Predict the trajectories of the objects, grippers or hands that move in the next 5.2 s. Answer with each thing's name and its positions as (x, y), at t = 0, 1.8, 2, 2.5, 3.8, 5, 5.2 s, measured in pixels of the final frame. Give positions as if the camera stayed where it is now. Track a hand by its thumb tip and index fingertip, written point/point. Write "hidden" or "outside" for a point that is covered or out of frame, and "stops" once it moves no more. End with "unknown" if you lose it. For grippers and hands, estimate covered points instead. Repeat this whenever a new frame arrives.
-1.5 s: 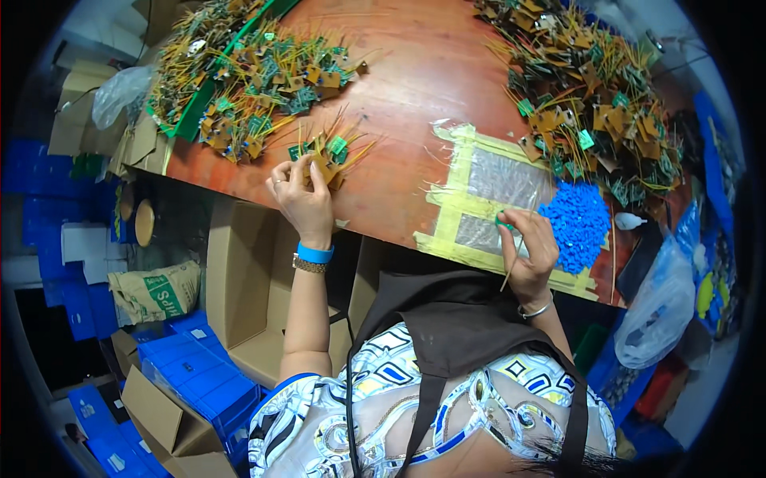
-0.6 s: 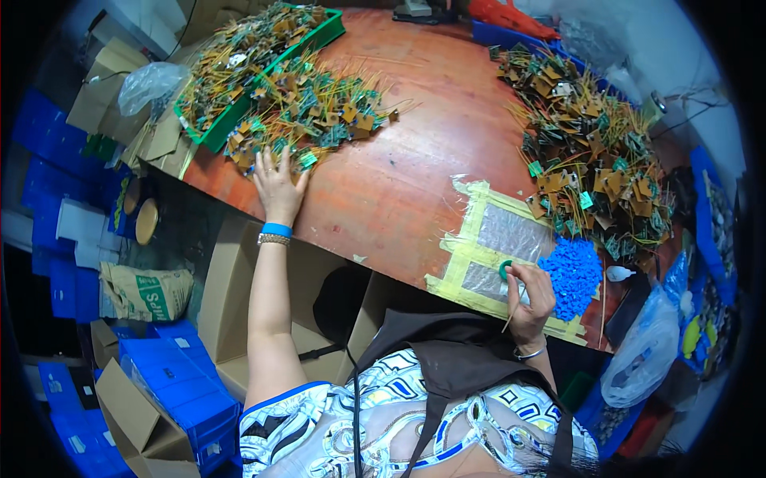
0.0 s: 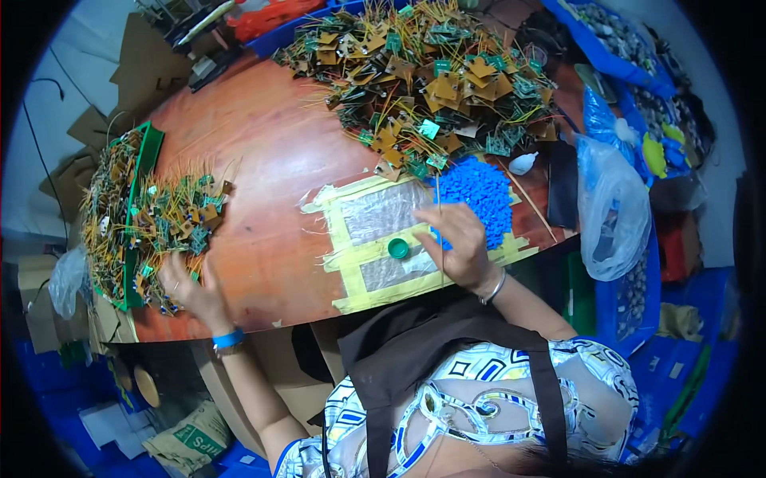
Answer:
thin wooden stick: (439, 227) (395, 203) (412, 221) (454, 269) (422, 275) (411, 271) (412, 267)
bunch of wired circuit boards: (163, 284) (179, 292) stops
brown and green wired circuit board: hidden (337, 230) (340, 258) (340, 263) (384, 258) (383, 268) (385, 270)
left hand: (217, 258)/(178, 246) (352, 230)/(336, 220) (353, 262)/(340, 238) (330, 257)/(328, 241) (382, 271)/(373, 243) (390, 274)/(382, 246) (391, 275)/(384, 247)
right hand: (420, 233)/(422, 210) (391, 208)/(378, 172) (391, 212)/(384, 180) (439, 255)/(416, 253) (409, 275)/(400, 271) (395, 267)/(390, 258) (396, 265)/(393, 255)

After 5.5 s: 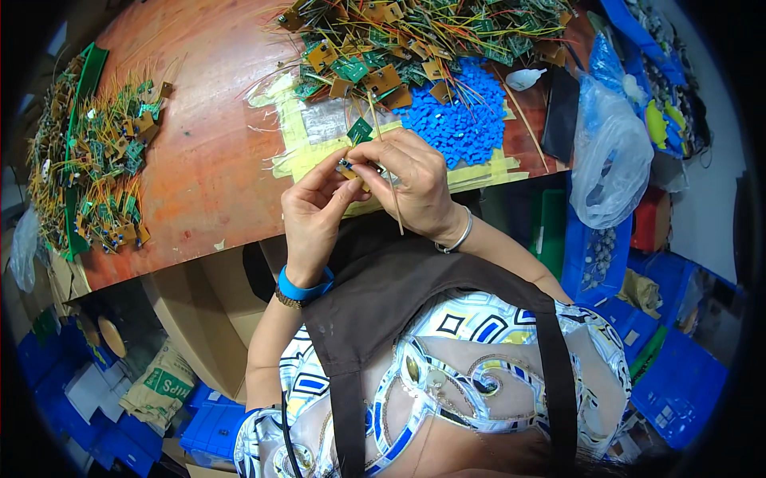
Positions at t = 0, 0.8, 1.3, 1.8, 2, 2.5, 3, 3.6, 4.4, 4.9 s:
thin wooden stick: (385, 166) (411, 74) (419, 103) (426, 172) (408, 169) (404, 180) (399, 186) (411, 100) (387, 167) (387, 162)
brown and green wired circuit board: (352, 174) (202, 203) (184, 218) stops
brown and green wired circuit board: (382, 80) (392, 75) (356, 105) (303, 151) (317, 158) (349, 162) (350, 159) (337, 154) (352, 161) (356, 171)
small blue plastic cap: (347, 164) (239, 197) (177, 222) stops
left hand: (359, 182)/(352, 147) (189, 205)/(191, 191) (313, 139)/(307, 116) (295, 148)/(288, 129) (302, 153)/(299, 136) (345, 174)/(337, 141) (347, 175)/(338, 140) (337, 171)/(325, 135) (354, 178)/(346, 142) (359, 180)/(355, 147)
right hand: (361, 167)/(362, 153) (390, 85)/(393, 68) (375, 108)/(384, 88) (410, 156)/(389, 150) (395, 159)/(386, 161) (411, 170)/(377, 175) (380, 185)/(371, 179) (397, 117)/(400, 106) (367, 166)/(366, 151) (368, 165)/(363, 152)

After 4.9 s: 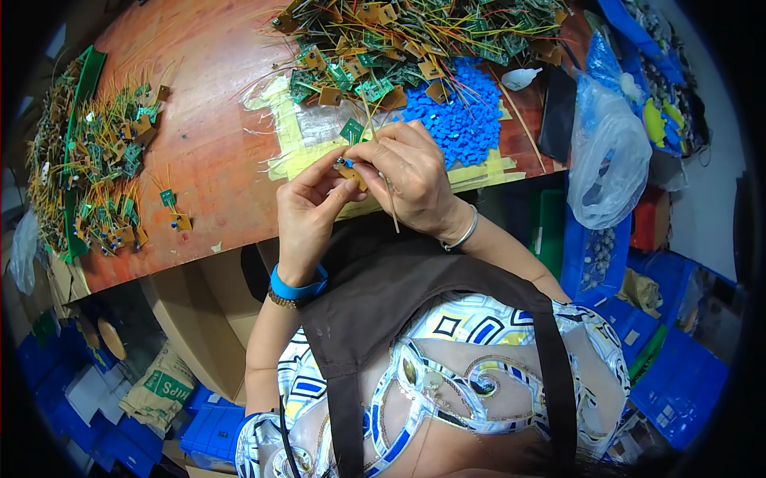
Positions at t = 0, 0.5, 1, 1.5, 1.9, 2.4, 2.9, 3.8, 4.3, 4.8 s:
thin wooden stick: (382, 164) (379, 166) (408, 109) (410, 133) (429, 178) (406, 173) (398, 182) (415, 111) (385, 179) (382, 165)
brown and green wired circuit board: (351, 173) (351, 175) (234, 190) (189, 218) stops
brown and green wired circuit board: hidden hidden hidden hidden (278, 124) (291, 157) (342, 158) (336, 157) (344, 169) (350, 174)
small blue plastic cap: (349, 164) (345, 165) (260, 190) (181, 220) stops
left hand: (354, 182)/(350, 149) (349, 177)/(350, 152) (219, 191)/(221, 174) (273, 110)/(279, 90) (276, 122)/(275, 104) (276, 156)/(269, 136) (337, 171)/(329, 141) (331, 172)/(319, 142) (343, 174)/(340, 149) (348, 177)/(346, 150)
right hand: (363, 167)/(357, 154) (359, 169)/(356, 157) (382, 114)/(381, 101) (383, 128)/(384, 115) (405, 162)/(386, 143) (393, 159)/(385, 164) (405, 169)/(370, 176) (399, 124)/(401, 113) (356, 171)/(348, 154) (359, 162)/(356, 145)

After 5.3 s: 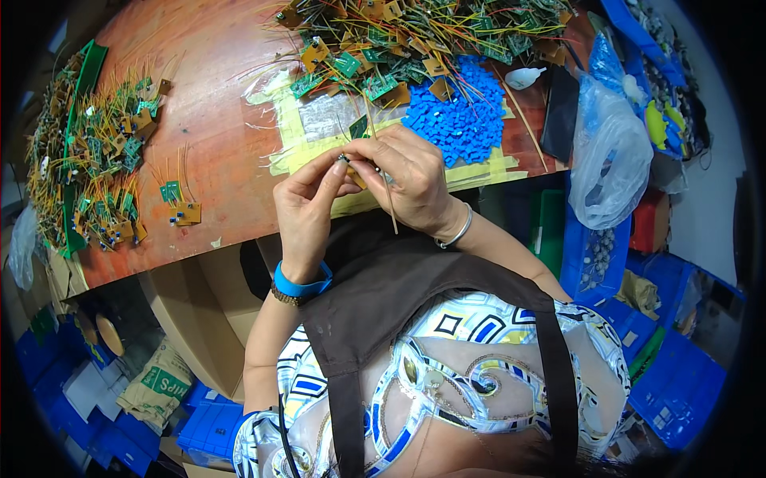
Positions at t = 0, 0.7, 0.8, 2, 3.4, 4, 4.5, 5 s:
thin wooden stick: (382, 165) (423, 144) (421, 148) (375, 86) (417, 170) (400, 168) (419, 122) (415, 135)
brown and green wired circuit board: (353, 173) (190, 206) stops
brown and green wired circuit board: hidden hidden hidden (313, 106) (335, 141) (338, 141) stops
small blue plastic cap: (345, 158) hidden hidden (183, 208) stops
left hand: (346, 167)/(349, 147) (179, 191)/(171, 182) (188, 175)/(179, 165) (315, 102)/(317, 85) (331, 155)/(317, 126) unknown
right hand: (359, 161)/(355, 147) (392, 137)/(391, 121) (391, 141)/(390, 123) (364, 96)/(361, 64) (409, 151)/(382, 161) (381, 161)/(369, 161) (418, 129)/(409, 116) (401, 138)/(398, 122)

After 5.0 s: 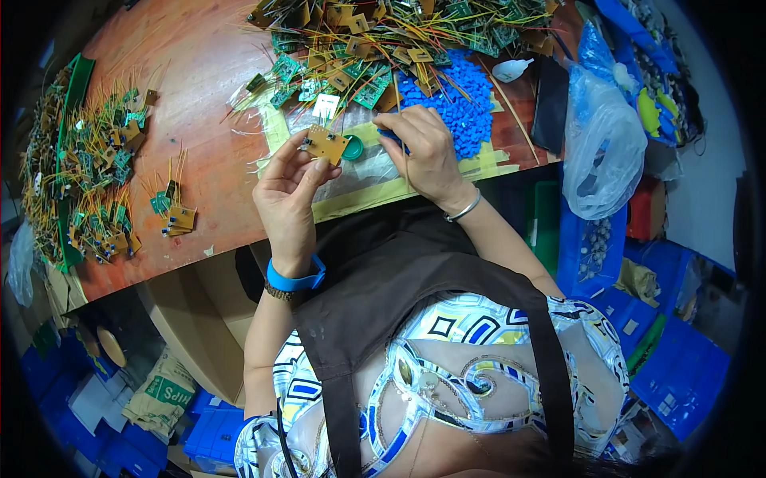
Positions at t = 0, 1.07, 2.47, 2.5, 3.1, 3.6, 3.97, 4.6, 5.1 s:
thin wooden stick: (402, 134) (380, 155) (390, 164) (390, 167) (410, 165) (396, 168) (390, 177) (392, 186) (398, 130)
brown and green wired circuit board: (327, 145) (348, 161) (182, 217) stops
brown and green wired circuit board: hidden hidden hidden hidden (227, 119) (281, 155) (333, 153) stops
small blue plastic cap: (384, 131) (343, 150) hidden hidden hidden hidden hidden hidden hidden
left hand: (323, 159)/(308, 131) (350, 168)/(340, 138) (225, 118)/(221, 108) (246, 98)/(241, 89) (225, 113)/(218, 102) (271, 154)/(260, 132) (331, 167)/(319, 135) stops
right hand: (388, 138)/(384, 122) (358, 153)/(354, 143) (358, 159)/(359, 146) (358, 162)/(359, 149) (387, 157)/(370, 145) (380, 156)/(370, 157) (393, 164)/(360, 169) (370, 175)/(363, 169) (389, 139)/(385, 125)

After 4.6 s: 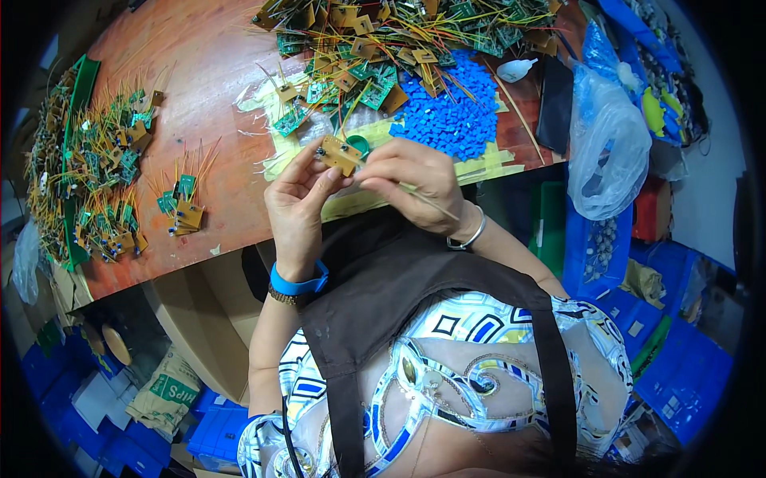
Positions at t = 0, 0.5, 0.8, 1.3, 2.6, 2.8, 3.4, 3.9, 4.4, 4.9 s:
thin wooden stick: (399, 185) (405, 131) (409, 133) (389, 163) (382, 173) (379, 176) (399, 167) (407, 169) (400, 180) (391, 178)
brown and green wired circuit board: (340, 155) (335, 154) (338, 154) (351, 157) (352, 171) (337, 179) (189, 213) stops
brown and green wired circuit board: hidden hidden hidden hidden hidden hidden hidden (239, 140) (327, 160) (342, 161)
small blue plastic cap: hidden hidden (397, 138) (349, 157) hidden hidden hidden hidden hidden hidden
left hand: (336, 170)/(325, 135) (335, 168)/(321, 136) (336, 167)/(323, 135) (356, 173)/(346, 140) (347, 168)/(352, 149) (323, 168)/(329, 152) (181, 197)/(167, 190) (250, 137)/(241, 117) (315, 164)/(312, 142) (337, 175)/(329, 142)
right hand: (376, 175)/(370, 169) (395, 139)/(392, 125) (398, 141)/(393, 126) (363, 163)/(363, 152) (361, 166)/(358, 157) (358, 169)/(349, 158) (369, 162)/(362, 148) (389, 153)/(377, 153) (395, 171)/(370, 170) (376, 171)/(359, 168)

